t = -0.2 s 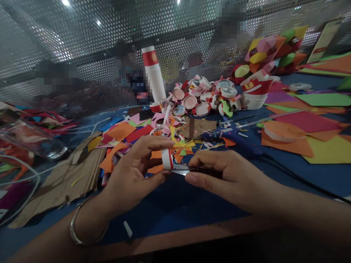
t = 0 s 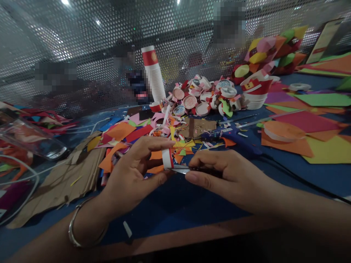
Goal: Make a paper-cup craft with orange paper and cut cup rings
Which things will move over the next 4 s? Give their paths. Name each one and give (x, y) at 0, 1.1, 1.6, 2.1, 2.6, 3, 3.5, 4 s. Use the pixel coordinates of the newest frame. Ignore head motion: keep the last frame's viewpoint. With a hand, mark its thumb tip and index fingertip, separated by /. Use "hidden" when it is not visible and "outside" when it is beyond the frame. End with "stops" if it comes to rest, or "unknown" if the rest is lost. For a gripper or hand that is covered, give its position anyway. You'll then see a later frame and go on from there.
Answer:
white paper cup base with red edge: (168, 159) (165, 152) (169, 159) (170, 159) (170, 168) (193, 191) (188, 189) (186, 193)
small metal snips: (183, 169) (184, 167) (186, 166) (187, 168) (193, 151) (190, 161) (192, 158) (191, 157)
left hand: (174, 174)/(176, 144) (174, 172)/(165, 141) (175, 173)/(174, 146) (173, 176)/(174, 148) (170, 155)/(180, 167) (185, 170)/(192, 191) (198, 198)/(198, 187) (193, 189)/(193, 195)
right hand: (183, 175)/(194, 184) (185, 173)/(195, 182) (184, 172)/(196, 184) (184, 173)/(198, 184) (185, 159)/(199, 168) (180, 174)/(191, 176) (179, 175)/(189, 174) (179, 180)/(193, 175)

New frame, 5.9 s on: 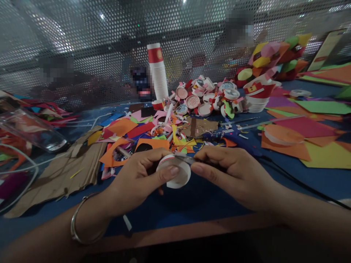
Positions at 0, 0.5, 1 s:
white paper cup base with red edge: (174, 171) (176, 177) (191, 186)
small metal snips: (189, 161) (187, 160) (199, 162)
left hand: (184, 170)/(180, 174) (191, 182)/(181, 173) (190, 183)/(186, 179)
right hand: (190, 164)/(200, 178) (182, 173)/(190, 174) (181, 174)/(196, 175)

